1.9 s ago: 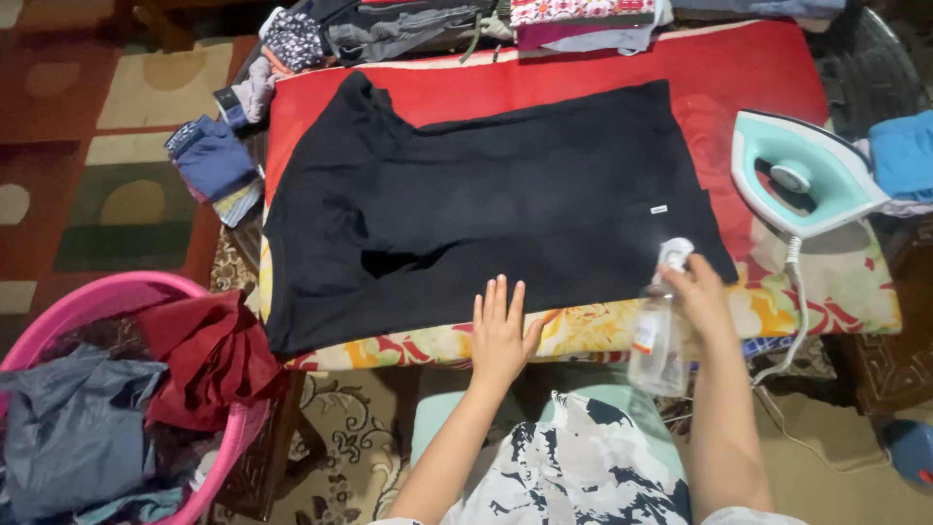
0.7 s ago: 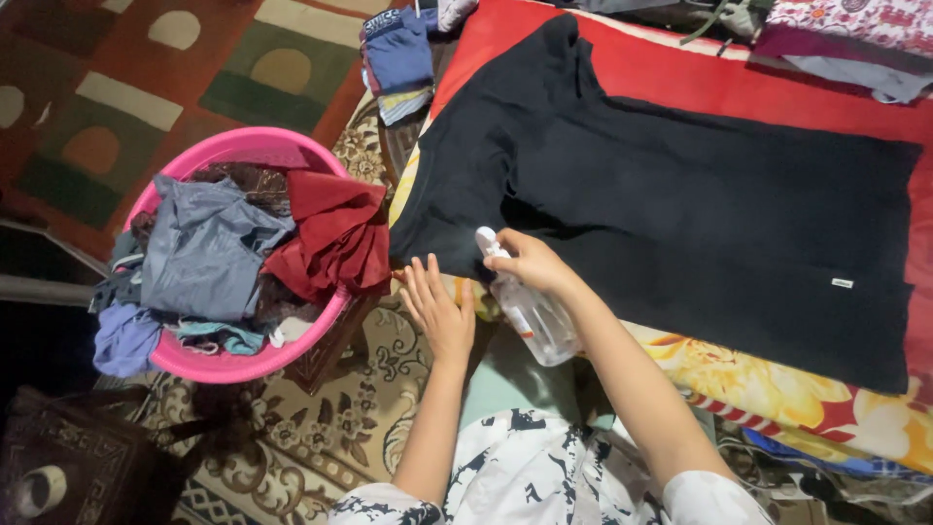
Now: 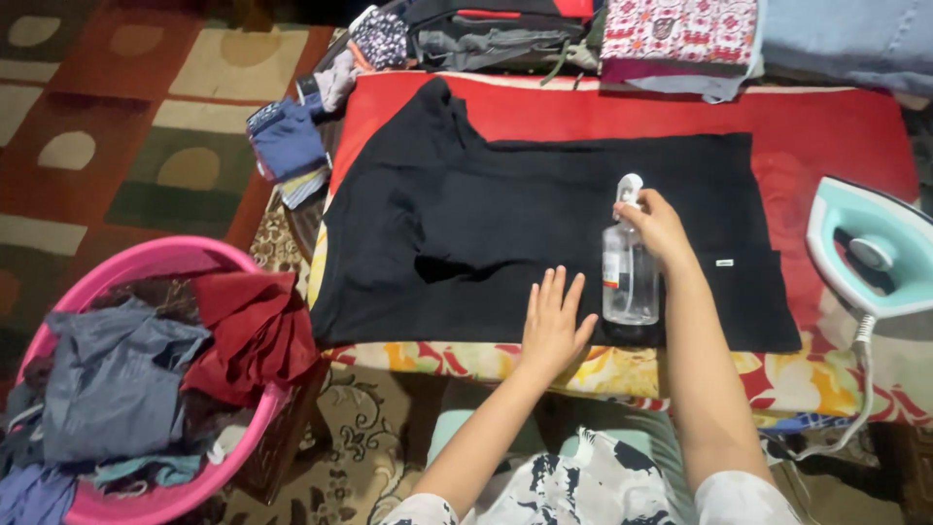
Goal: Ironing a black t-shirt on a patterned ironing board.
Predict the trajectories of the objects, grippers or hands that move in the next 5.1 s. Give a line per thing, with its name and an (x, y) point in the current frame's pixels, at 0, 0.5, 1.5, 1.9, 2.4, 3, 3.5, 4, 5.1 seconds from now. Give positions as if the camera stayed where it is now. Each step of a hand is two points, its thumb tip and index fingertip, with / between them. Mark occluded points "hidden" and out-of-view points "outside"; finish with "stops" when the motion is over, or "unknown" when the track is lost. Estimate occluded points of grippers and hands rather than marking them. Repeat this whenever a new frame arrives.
clear spray bottle: (630, 265) (751, 189) (806, 137) stops
teal and white iron: (872, 248) (872, 248) (876, 242) (787, 252) (645, 293) (680, 334) (708, 287) (742, 292) (587, 295)
left hand: (593, 317)/(578, 274) (619, 311)/(612, 268) (616, 308)/(609, 265) (590, 298)/(585, 261) (566, 306)/(542, 269) (578, 304)/(552, 266) (646, 315)/(630, 269) (648, 315)/(631, 269) (509, 337)/(469, 303)
right hand: (616, 205)/(622, 202) (786, 130)/(816, 124) (812, 272)/(834, 259) (800, 277)/(833, 255) (655, 294)/(673, 283) (694, 339)/(712, 325) (735, 280)/(748, 273) (765, 295)/(782, 286) (598, 300)/(599, 276)

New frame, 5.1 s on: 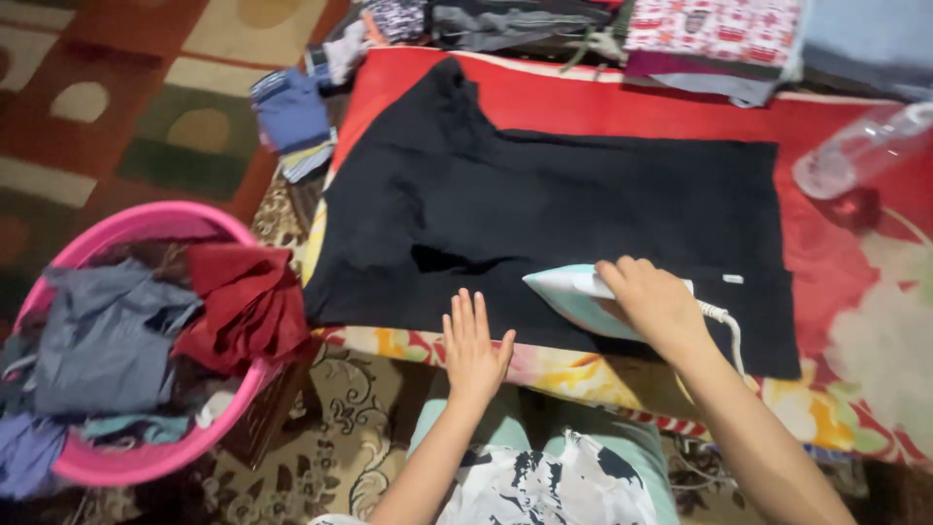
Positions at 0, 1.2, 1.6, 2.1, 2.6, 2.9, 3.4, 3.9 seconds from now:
teal and white iron: (598, 299) (499, 302) (422, 318) (350, 305) (424, 302) (518, 316) (622, 298) (599, 194)
left hand: (512, 333)/(475, 294) (448, 331)/(402, 304) (356, 330)/(310, 319) (326, 335)/(278, 323) (378, 317)/(339, 294) (455, 314)/(436, 279) (513, 322)/(485, 280) (521, 323)/(492, 281)
right hand: (608, 305)/(611, 280) (493, 297)/(504, 275) (412, 316)/(426, 297) (339, 310)/(344, 291) (421, 295)/(421, 286) (523, 314)/(528, 298) (648, 295)/(642, 281) (617, 173)/(612, 166)

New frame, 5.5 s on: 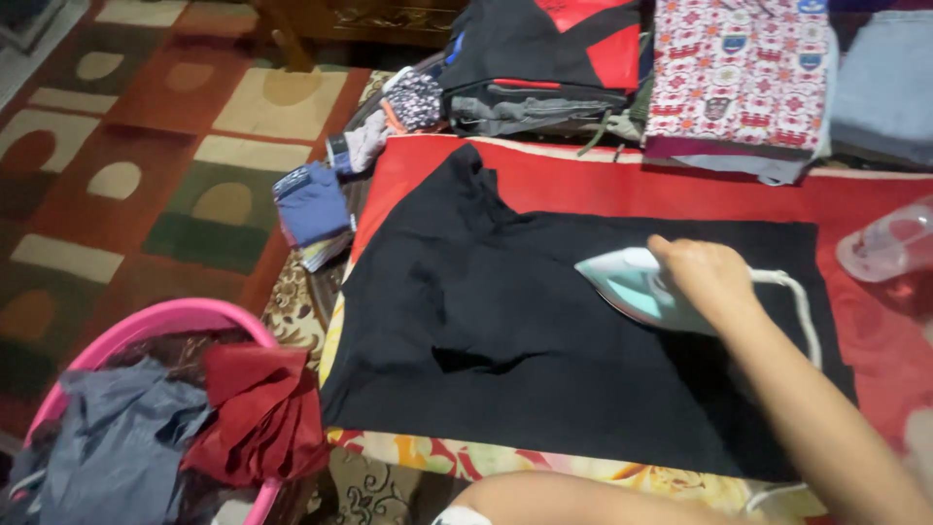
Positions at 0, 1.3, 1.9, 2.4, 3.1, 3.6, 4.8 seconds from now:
teal and white iron: (649, 289) (713, 243) (547, 256) (516, 274) (446, 244) (557, 257) (893, 361)
left hand: outside/(865, 513) (542, 244)/(538, 215) (470, 203)/(464, 188) (388, 216)/(375, 221) (364, 222)/(356, 214) (557, 374)/(552, 348) (539, 405)/(529, 369)
right hand: (667, 269)/(665, 261) (740, 225)/(746, 212) (559, 229)/(558, 222) (507, 250)/(504, 237) (429, 215)/(431, 217) (556, 241)/(559, 237) (732, 371)/(734, 347)

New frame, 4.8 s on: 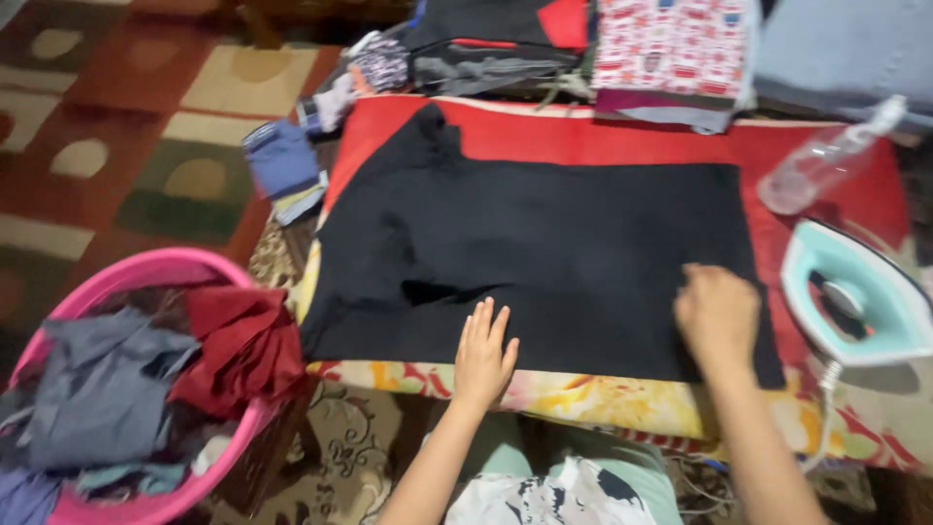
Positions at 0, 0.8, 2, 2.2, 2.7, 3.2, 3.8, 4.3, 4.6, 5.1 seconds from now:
black t-shirt: (539, 262) (539, 262) (539, 262) (539, 262) (533, 259) (542, 256) (541, 291) (548, 296) (543, 294) (522, 292)
left hand: (514, 340)/(503, 307) (348, 315)/(387, 296) (427, 232)/(402, 203) (414, 200)/(388, 174) (377, 168)/(367, 168) (354, 185)/(351, 182) (350, 270)/(342, 259) (364, 244)/(357, 256) (352, 258)/(345, 265) (379, 283)/(370, 266)
right hand: (683, 293)/(684, 271) (436, 328)/(407, 319) (622, 222)/(638, 194) (655, 196)/(669, 169) (697, 193)/(708, 183) (757, 230)/(753, 219) (740, 290)/(730, 268) (466, 240)/(475, 232) (455, 249)/(462, 226) (522, 277)/(526, 250)

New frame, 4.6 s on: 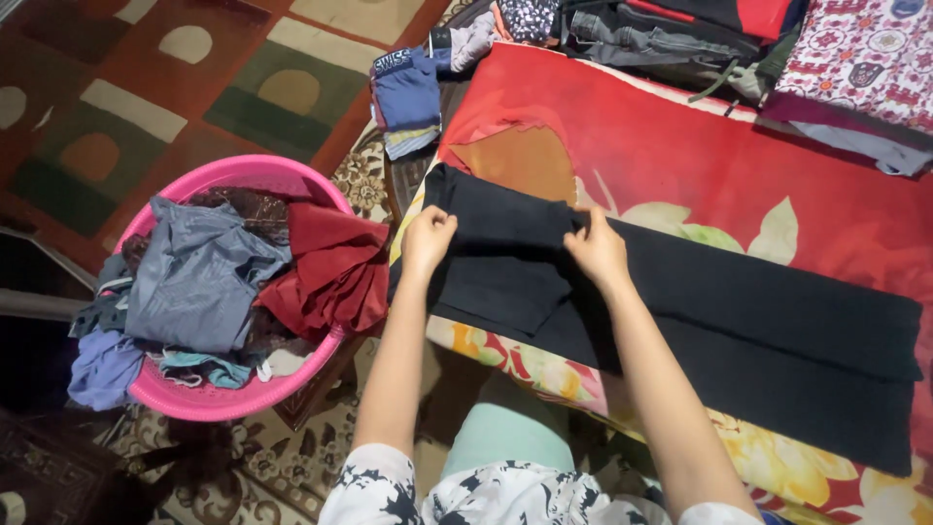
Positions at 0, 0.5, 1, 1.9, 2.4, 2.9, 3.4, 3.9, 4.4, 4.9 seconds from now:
clear spray bottle: outside outside outside outside (882, 286) (766, 324) (655, 361) (659, 349) (717, 368) (817, 419)
left hand: (454, 214)/(445, 219) (485, 252)/(481, 231) (477, 248)/(484, 236) (547, 306)/(555, 268) (623, 380)/(633, 348) (619, 383)/(632, 354) (659, 409)/(627, 334) (634, 392)/(604, 329) (636, 394)/(625, 342) (630, 391)/(633, 360)
right hand: (568, 233)/(581, 209) (642, 286)/(657, 258) (873, 374)/(890, 351) outside unknown

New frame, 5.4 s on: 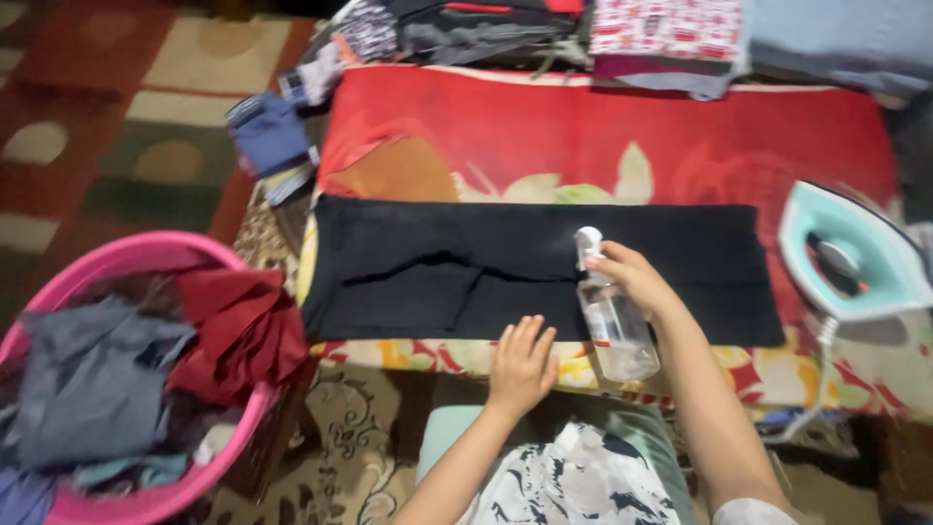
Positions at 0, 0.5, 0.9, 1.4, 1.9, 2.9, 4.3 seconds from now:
clear spray bottle: (614, 318) (473, 274) (515, 256) (569, 113) (583, 111) stops
teal and white iron: (848, 255) (848, 255) (848, 255) (848, 255) (843, 261) (542, 245) (544, 260)
left hand: (553, 356)/(548, 329) (556, 366)/(553, 331) (557, 359)/(552, 330) (552, 353)/(550, 326) (555, 349)/(550, 324) (541, 310)/(521, 280) (532, 296)/(515, 271)
right hand: (594, 258)/(587, 254) (425, 238)/(426, 242) (472, 215)/(476, 214) (570, 95)/(602, 57) (789, 246)/(797, 238) (543, 238)/(557, 216) (547, 244)/(559, 233)

